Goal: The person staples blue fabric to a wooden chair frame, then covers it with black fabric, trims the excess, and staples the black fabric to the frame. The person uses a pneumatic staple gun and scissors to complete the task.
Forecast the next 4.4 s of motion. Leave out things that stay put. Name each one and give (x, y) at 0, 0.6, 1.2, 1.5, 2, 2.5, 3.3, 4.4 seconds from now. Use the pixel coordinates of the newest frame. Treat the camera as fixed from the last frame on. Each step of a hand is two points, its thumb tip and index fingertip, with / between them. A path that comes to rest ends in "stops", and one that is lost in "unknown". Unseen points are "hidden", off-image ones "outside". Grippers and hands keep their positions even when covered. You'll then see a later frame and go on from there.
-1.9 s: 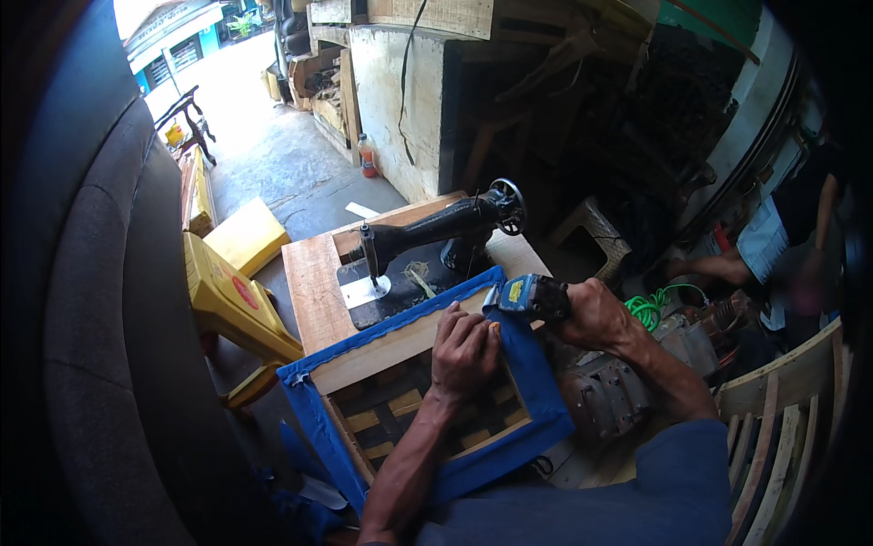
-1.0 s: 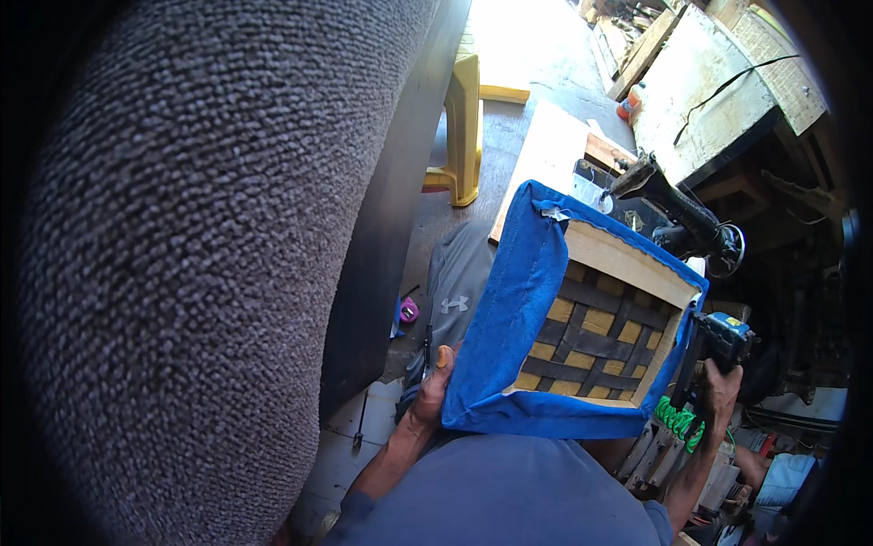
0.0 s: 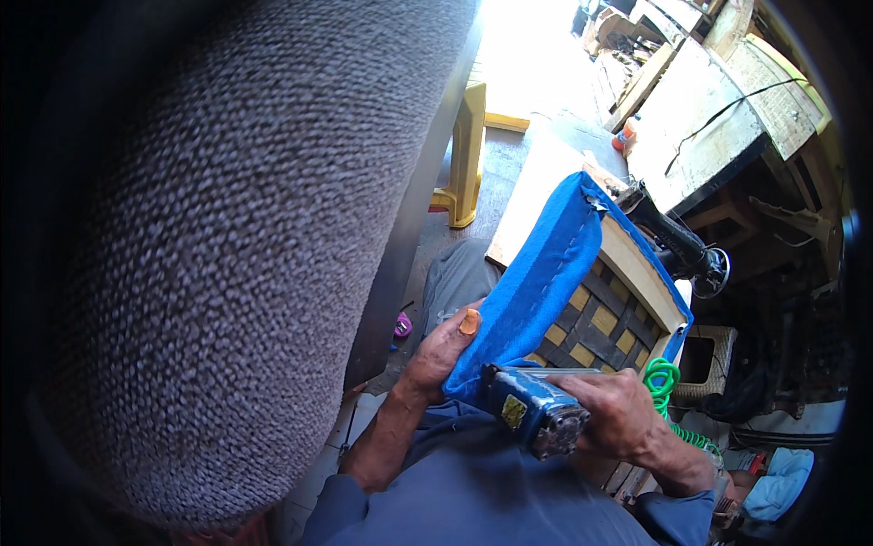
wooden seat frame with blue fabric: (576, 307) (573, 306) (572, 304) (574, 316) (579, 333) (563, 330) (556, 331) (588, 328)
blue pneumatic staple gun: (536, 407) (538, 421) (521, 420) (575, 388) (635, 383) (651, 402) hidden hidden
black-handled scissors: (594, 465) (594, 465) (594, 465) (594, 465) (594, 465) (594, 465) hidden (542, 489)
left hand: (472, 314)/(493, 303) (469, 309)/(490, 301) (467, 307)/(485, 302) (470, 316)/(482, 312) (491, 290)/(474, 272) (499, 337)/(477, 298) (586, 438)/(585, 423) (581, 441)/(594, 432)
right hand: (550, 431)/(544, 385) (571, 420)/(555, 400) (558, 421)/(540, 397) (596, 403)/(586, 370) (639, 404)/(644, 379) (642, 410)/(647, 401) (542, 457)/(550, 451) (533, 495)/(549, 486)

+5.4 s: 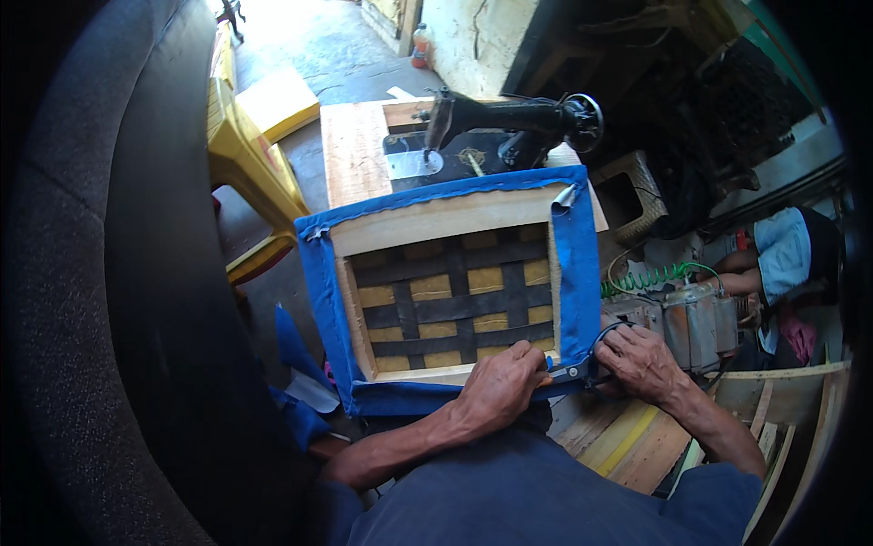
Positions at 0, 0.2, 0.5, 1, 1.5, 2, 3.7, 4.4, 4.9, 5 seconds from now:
wooden seat frame with blue fabric: (453, 293) (456, 294) (457, 294) (450, 295) (450, 295) (450, 295) (371, 287) stops
black-handled scissors: (580, 369) (556, 383) (507, 393) (419, 403) (412, 409) (425, 371) (495, 351) (459, 387) (376, 396) (357, 403)
blue fabric strip: hidden hidden (414, 395) (421, 363) (405, 376) (331, 335) hidden hidden hidden hidden
left hand: (546, 377)/(537, 368) (545, 370)/(537, 363) (558, 369)/(549, 357) (392, 398)/(383, 373) (374, 419)/(370, 410) (304, 353)/(285, 340) (453, 379)/(441, 379) (449, 357)/(441, 359) (428, 331)/(422, 333) (427, 329)/(421, 327)
right hand: (599, 385)/(598, 352) (584, 401)/(587, 367) (483, 398)/(484, 376) (465, 401)/(461, 377) (459, 406)/(449, 376) (461, 393)/(479, 355) (526, 349)/(510, 319) (490, 398)/(493, 363) (430, 397)/(432, 375) (401, 409)/(403, 393)

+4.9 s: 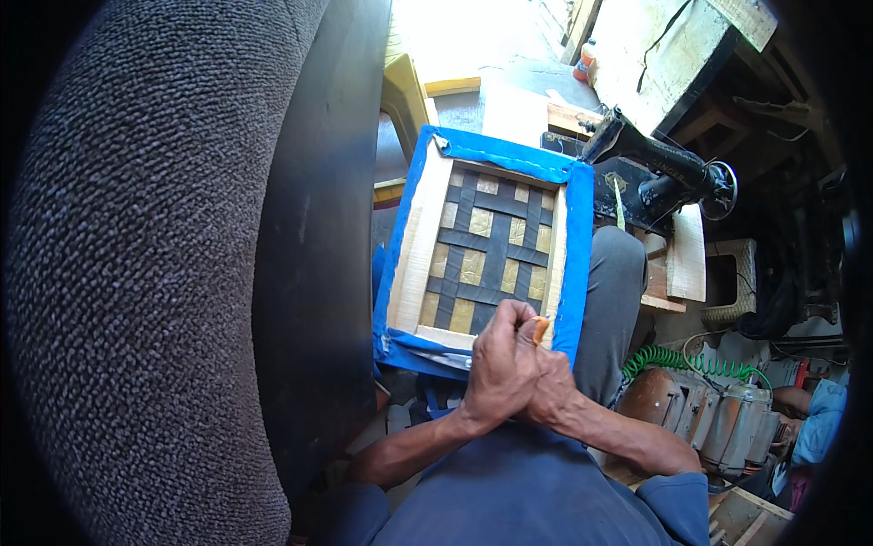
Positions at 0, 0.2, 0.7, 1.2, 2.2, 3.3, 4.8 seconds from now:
wooden seat frame with blue fabric: (486, 254) (486, 254) (486, 254) (486, 254) (436, 286) (688, 231) (688, 231)
black-handled scissors: (457, 363) (440, 362) (413, 366) (602, 395) hidden hidden hidden
blue fabric strip: (434, 352) (438, 346) (556, 331) (388, 124) hidden hidden hidden
black fabric sheet: hidden hidden hidden hidden hidden (690, 128) (636, 168)
left hand: (533, 321)/(524, 321) (538, 316)/(530, 313) (521, 315)/(518, 306) (412, 221)/(378, 182) (345, 340)/(332, 341) (568, 379)/(564, 321) (417, 207)/(413, 189)
right hand: (494, 387)/(505, 367) (463, 387)/(471, 373) (448, 391)/(451, 379) (602, 388)/(622, 398) (760, 316)/(761, 325) unknown

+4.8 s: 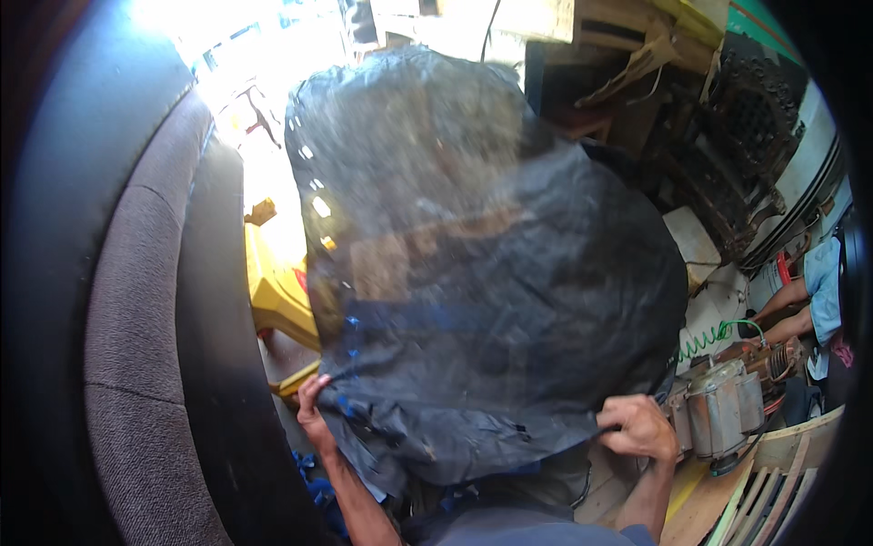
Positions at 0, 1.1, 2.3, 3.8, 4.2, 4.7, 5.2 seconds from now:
black fabric sheet: (484, 280) (490, 360) (623, 291) (499, 373) (502, 376) (491, 389) (499, 416)
left hand: (328, 394)/(318, 382) (361, 293)/(348, 299) (416, 241)/(408, 238) (342, 387)/(329, 379) (346, 404)/(343, 407) (347, 413)/(343, 427) (325, 475)/(333, 479)
right hand: (602, 439)/(593, 427) (531, 485)/(550, 481) (817, 256)/(819, 227) (547, 425)/(539, 430) (571, 417)/(568, 404) (587, 400)/(577, 392) (603, 449)/(595, 458)

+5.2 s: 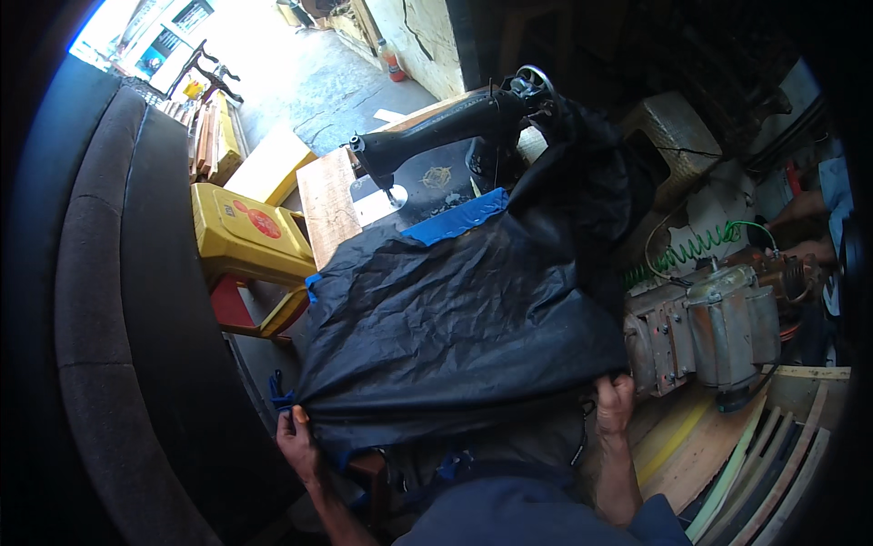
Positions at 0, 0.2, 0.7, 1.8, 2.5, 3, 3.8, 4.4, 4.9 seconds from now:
black fabric sheet: (464, 328) (475, 343) (451, 337) (427, 311) (429, 300) (444, 317) (503, 355) (427, 207) (450, 124)
left hand: (300, 407)/(310, 411) (337, 437)/(324, 433) (312, 297)/(315, 301) (255, 285)/(257, 293) (272, 352)/(283, 358) (275, 364)/(272, 365) (431, 452)/(328, 410) (262, 192)/(189, 163) outside
right hand: (588, 368)/(582, 377) (573, 420)/(590, 426) (525, 224)/(537, 216) (498, 205)/(505, 171) (535, 377)/(543, 360) (549, 389)/(553, 346) (391, 510)/(330, 500) (672, 60)/(658, 58) (575, 141)/(630, 108)

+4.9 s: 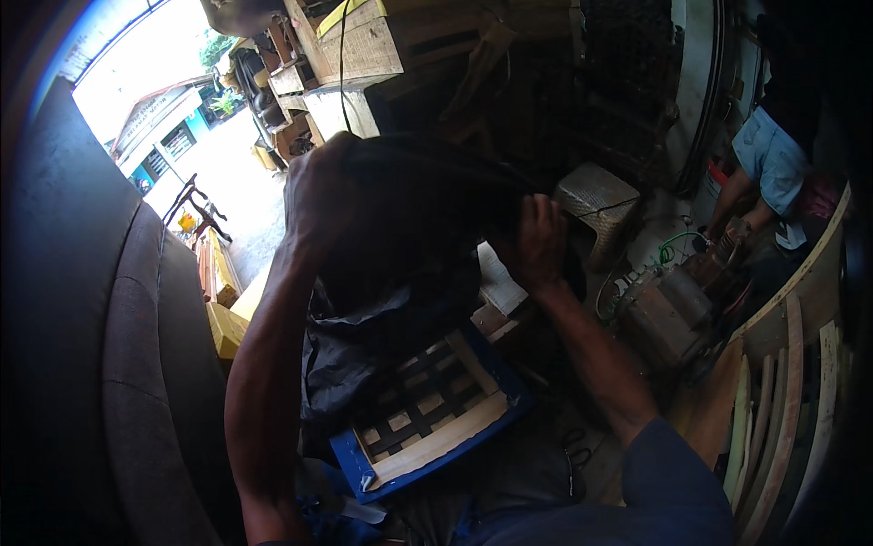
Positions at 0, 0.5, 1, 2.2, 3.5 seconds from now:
black fabric sheet: (402, 239) (390, 203) (382, 175) (324, 228) (418, 370)
left hand: (359, 165)/(366, 146) (257, 109)/(260, 100) (286, 217)/(196, 183) (176, 171)/(188, 155) (359, 432)/(324, 419)
right hand: (490, 232)/(523, 194) (621, 154)/(623, 152) (442, 40)/(457, 49) (453, 58)/(438, 51) (479, 352)/(490, 320)

